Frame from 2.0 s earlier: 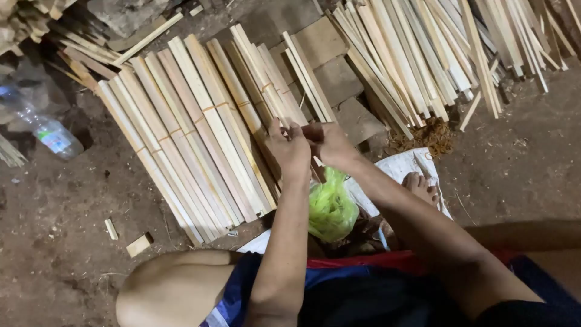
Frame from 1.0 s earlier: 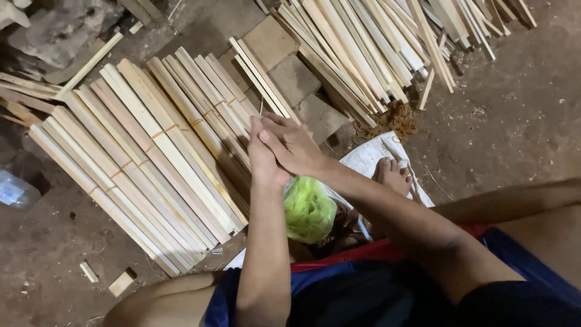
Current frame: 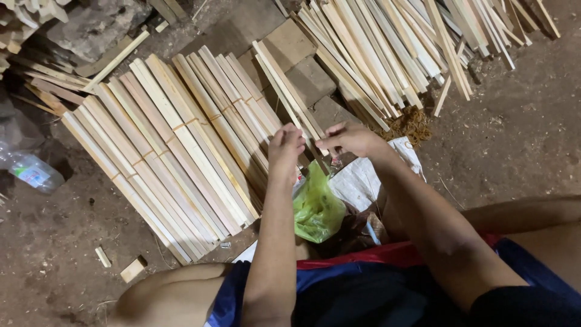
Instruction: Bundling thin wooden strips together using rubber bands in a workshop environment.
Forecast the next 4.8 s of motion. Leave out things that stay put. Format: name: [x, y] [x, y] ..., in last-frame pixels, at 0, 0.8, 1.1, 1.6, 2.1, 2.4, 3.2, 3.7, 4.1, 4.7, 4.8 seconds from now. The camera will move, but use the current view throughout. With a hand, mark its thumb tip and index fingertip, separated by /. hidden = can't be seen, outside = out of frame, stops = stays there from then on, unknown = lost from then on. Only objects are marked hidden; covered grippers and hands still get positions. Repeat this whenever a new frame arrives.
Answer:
bundle of tan wooden strips: [291, 98] [330, 124] [338, 127] [311, 142] [339, 146] [342, 147] [332, 147] [315, 148] [312, 152] [295, 134] [294, 139]
orange rubber band: hidden hidden hidden hidden hidden hidden [406, 110] [327, 113] [322, 112] [315, 136] [308, 142]
left hand: [294, 128]/[290, 127] [330, 142]/[334, 140] [336, 148]/[341, 150] [304, 118]/[312, 117] [343, 122]/[351, 127] [344, 125]/[352, 130] [337, 122]/[342, 128] [329, 116]/[326, 117] [326, 117]/[319, 122] [292, 108]/[297, 116] [287, 107]/[290, 112]
right hand: [315, 146]/[324, 143] [324, 106]/[327, 101] [335, 108]/[335, 107] [319, 133]/[320, 133] [411, 128]/[417, 129] [396, 131]/[408, 125] [403, 106]/[409, 109] [329, 115]/[334, 121] [322, 110]/[328, 116] [316, 123]/[321, 127] [310, 136]/[314, 136]

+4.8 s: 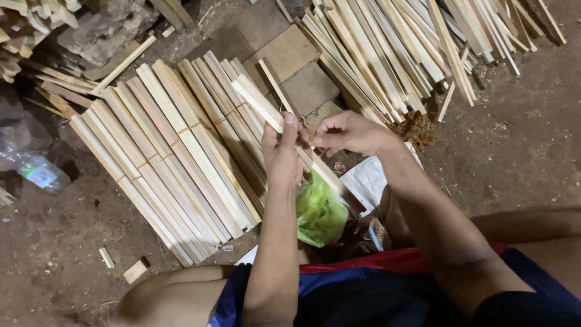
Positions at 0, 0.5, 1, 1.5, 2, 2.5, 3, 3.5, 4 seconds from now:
bundle of tan wooden strips: [297, 144] [292, 146] [294, 147] [293, 150] [286, 142] [301, 159] [281, 148] [311, 160] [316, 162]
orange rubber band: [310, 147] [302, 150] [303, 149] [309, 116] [296, 144] [307, 117] [295, 160] [316, 118] [330, 103]
left hand: [290, 113]/[293, 118] [275, 115]/[278, 111] [277, 117]/[280, 110] [291, 117]/[297, 117] [264, 112]/[279, 104] [300, 122]/[302, 119] [230, 117]/[249, 110] [320, 125]/[314, 127] [334, 149]/[331, 146]
right hand: [313, 141]/[317, 142] [307, 158]/[307, 152] [310, 157]/[312, 150] [316, 121]/[319, 117] [297, 139]/[298, 139] [314, 113]/[317, 113] [300, 170]/[299, 166] [320, 119]/[321, 116] [349, 85]/[344, 95]

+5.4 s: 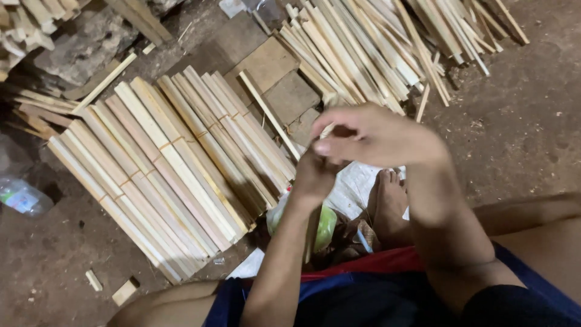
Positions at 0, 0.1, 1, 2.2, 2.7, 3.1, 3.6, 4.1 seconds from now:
bundle of tan wooden strips: [320, 173] [311, 169] [313, 92] [255, 115] [247, 115] stops
bundle of whitish wooden strips: [276, 123] [276, 123] [276, 123] [276, 123] [276, 123] [276, 123] [276, 123] [262, 112]
orange rubber band: [309, 142] [309, 145] [313, 75] [252, 112] [245, 110] [245, 110] [245, 110] hidden
left hand: [335, 156]/[335, 146] [324, 153]/[320, 141] [316, 143]/[328, 150] [238, 151]/[234, 145] [248, 149]/[243, 141] [292, 142]/[290, 138] [283, 144]/[284, 137] [278, 132]/[265, 129]
right hand: [331, 143]/[317, 139] [316, 134]/[313, 131] [310, 86]/[303, 95] [274, 136]/[273, 130] [269, 130]/[268, 131] [344, 105]/[346, 99] [307, 153]/[314, 152] [299, 161]/[300, 156]

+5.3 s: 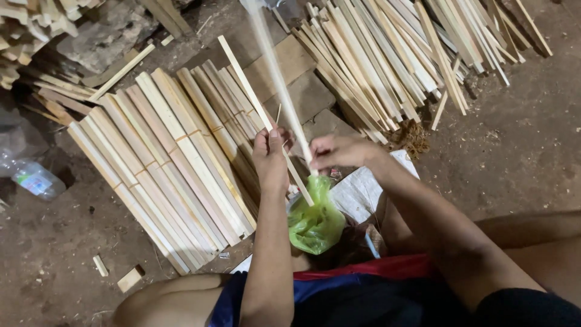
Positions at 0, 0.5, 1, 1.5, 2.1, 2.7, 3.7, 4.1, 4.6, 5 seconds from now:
bundle of whitish wooden strips: [276, 116] [302, 116] [315, 135] [303, 167] [306, 167] [305, 165] [320, 174] [342, 177] [305, 173] [330, 166]
orange rubber band: hidden hidden hidden hidden hidden hidden hidden [356, 84] [299, 150] [327, 132]
left hand: [272, 132]/[275, 126] [301, 136]/[309, 137] [309, 124]/[305, 117] [296, 123]/[304, 118] [302, 122]/[310, 120] [304, 124]/[312, 121] [318, 136]/[327, 129] [352, 144]/[360, 143] [284, 123]/[294, 118] [342, 144]/[339, 144]
right hand: [312, 166]/[312, 161] [310, 120]/[308, 116] [316, 137]/[314, 137] [367, 89]/[364, 88] [417, 134]/[419, 135] [406, 132]/[406, 133] [324, 115]/[322, 119] [364, 79]/[367, 85] [315, 154]/[305, 154] [410, 41]/[356, 63]

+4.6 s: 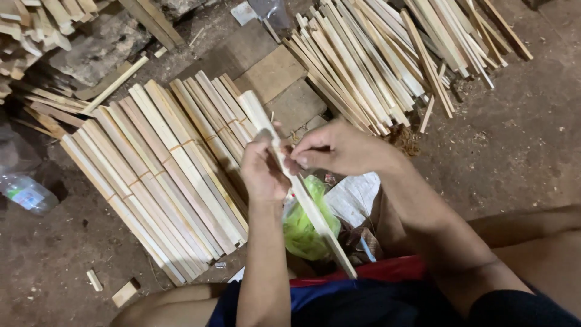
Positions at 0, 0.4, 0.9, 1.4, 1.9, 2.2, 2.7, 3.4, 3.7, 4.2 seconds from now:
bundle of whitish wooden strips: [295, 179] [320, 171] [318, 176] [373, 119] [315, 92] [341, 93] [284, 97] [237, 117] [232, 111] [232, 111]
orange rubber band: [288, 156] [314, 138] [350, 113] [389, 86] [315, 77] [302, 81] [282, 87] [234, 113] [229, 108] [229, 108]
left hand: [272, 130]/[281, 125] [329, 148]/[327, 149] [335, 153]/[333, 144] [355, 165]/[355, 183] [321, 150]/[330, 162] [337, 163]/[340, 169] [301, 146]/[304, 152] [248, 156]/[252, 153] [260, 148]/[263, 145] [388, 180]/[393, 177]
right hand: [303, 159]/[293, 159] [387, 49]/[338, 70] [315, 138]/[308, 131] [412, 34]/[394, 53] [318, 94]/[305, 103] [352, 66]/[336, 77] [290, 127]/[293, 127] [259, 140]/[248, 130] [270, 138]/[268, 136] [376, 100]/[374, 98]

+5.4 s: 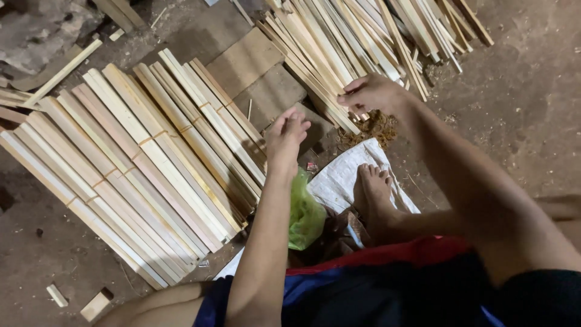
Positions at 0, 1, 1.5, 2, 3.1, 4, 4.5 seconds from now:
bunch of light brown wooden strips: hidden [288, 81] [312, 93] [313, 78] [324, 109] [335, 118] [369, 127]
orange rubber band: hidden hidden hidden hidden hidden [392, 94] [390, 53]
left hand: [293, 114]/[292, 108] [281, 66]/[283, 64] [303, 71]/[304, 73] [307, 70]/[306, 68] [319, 76]/[323, 78] [343, 93]/[345, 105] [377, 116]/[369, 136]
right hand: [337, 106]/[344, 98] [358, 100]/[354, 98] [356, 105]/[357, 107] [352, 139]/[348, 135] [369, 128]/[373, 142] [390, 92]/[389, 94] [391, 51]/[387, 51]

